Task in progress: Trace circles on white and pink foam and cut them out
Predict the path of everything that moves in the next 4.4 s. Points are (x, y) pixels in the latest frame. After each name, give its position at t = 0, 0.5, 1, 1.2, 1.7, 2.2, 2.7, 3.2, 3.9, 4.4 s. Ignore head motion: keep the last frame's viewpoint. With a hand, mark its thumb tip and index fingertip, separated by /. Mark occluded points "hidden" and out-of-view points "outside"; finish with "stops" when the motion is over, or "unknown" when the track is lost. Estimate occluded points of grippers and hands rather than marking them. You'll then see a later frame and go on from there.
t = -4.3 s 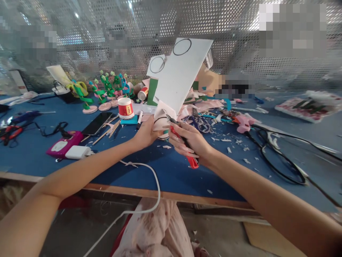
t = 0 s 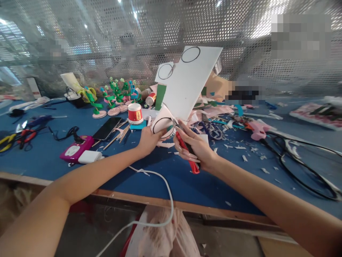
red and black scissors: (184, 142) (186, 145) (188, 149) (189, 149) (185, 144) (185, 146) stops
left hand: (168, 129)/(166, 125) (166, 127)/(163, 124) (171, 133)/(167, 131) (173, 137)/(169, 135) (170, 131)/(166, 128) (168, 130)/(165, 126) (163, 128)/(159, 130) (167, 132)/(166, 129) (168, 131)/(165, 128) (176, 135)/(173, 132)
right hand: (173, 131)/(172, 119) (175, 133)/(168, 124) (175, 136)/(174, 120) (175, 136)/(177, 118) (174, 133)/(175, 116) (172, 135)/(172, 121) (172, 138)/(171, 123) (173, 137)/(174, 121) (173, 135)/(174, 120) (173, 133)/(178, 117)

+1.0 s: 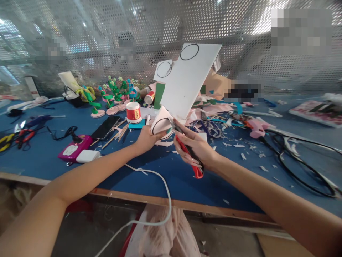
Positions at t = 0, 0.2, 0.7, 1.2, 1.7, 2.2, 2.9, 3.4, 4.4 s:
left hand: (170, 132)/(166, 129) (171, 135)/(167, 134) (168, 130)/(165, 126) (166, 128)/(164, 125) (162, 127)/(157, 129) (166, 130)/(164, 128) (167, 130)/(164, 126) (174, 134)/(171, 131) (166, 130)/(163, 131)

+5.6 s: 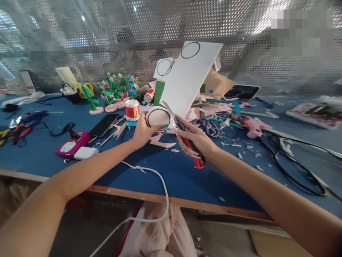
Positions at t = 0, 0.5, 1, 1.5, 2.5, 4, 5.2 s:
foam piece with traced circle: (158, 119) (160, 120) (163, 124) (159, 120) (164, 126) stops
left hand: (165, 126)/(153, 115) (162, 125)/(155, 116) (170, 129)/(159, 122) (163, 124)/(155, 118) (170, 130)/(160, 125) (169, 130)/(158, 118) (164, 126)/(160, 120)

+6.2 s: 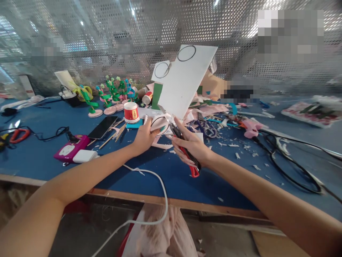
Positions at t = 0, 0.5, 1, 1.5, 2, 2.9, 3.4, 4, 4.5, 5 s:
left hand: (161, 128)/(158, 122) (162, 129)/(154, 121) (163, 126)/(154, 118) (163, 132)/(160, 124) (158, 124)/(148, 119) (169, 133)/(158, 124) (165, 133)/(158, 124) (163, 132)/(156, 123) (167, 134)/(159, 124) (164, 129)/(153, 118)
right hand: (168, 137)/(174, 117) (172, 131)/(176, 115) (171, 133)/(179, 133) (170, 133)/(180, 138) (169, 134)/(177, 136) (171, 132)/(183, 145) (170, 133)/(179, 139) (168, 134)/(174, 135) (170, 133)/(176, 134) (171, 133)/(180, 137)

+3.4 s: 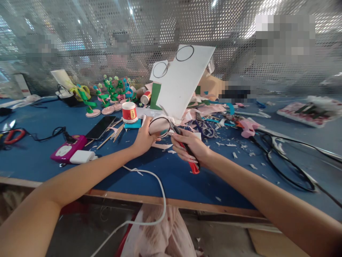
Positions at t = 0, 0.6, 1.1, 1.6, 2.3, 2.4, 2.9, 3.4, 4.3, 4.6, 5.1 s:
left hand: (164, 133)/(157, 125) (162, 132)/(154, 123) (165, 134)/(157, 124) (162, 129)/(152, 118) (158, 131)/(154, 125) (158, 131)/(155, 125) (162, 131)/(157, 122) (157, 128)/(156, 122) stops
right hand: (168, 133)/(177, 139) (167, 134)/(173, 135) (168, 133)/(174, 134) (169, 133)/(178, 137) (168, 134)/(176, 136) (168, 134)/(176, 136) (169, 133)/(174, 132) (169, 132)/(180, 141) (169, 133)/(178, 138) (169, 133)/(178, 137) (167, 135)/(172, 133)

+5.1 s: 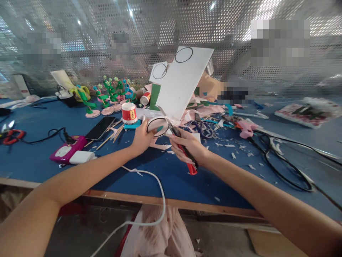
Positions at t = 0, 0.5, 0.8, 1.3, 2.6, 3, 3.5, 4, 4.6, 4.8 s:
left hand: (157, 128)/(155, 123) (160, 132)/(156, 124) (161, 129)/(152, 121) (166, 132)/(156, 120) (159, 131)/(155, 119) (160, 134)/(156, 124) (164, 130)/(156, 119) (162, 127)/(152, 122) (162, 131)/(154, 125) (161, 131)/(155, 125)
right hand: (167, 135)/(171, 134) (167, 135)/(172, 133) (168, 133)/(176, 134) (170, 134)/(168, 123) (170, 136)/(170, 116) (169, 136)/(171, 116) (171, 135)/(170, 117) stops

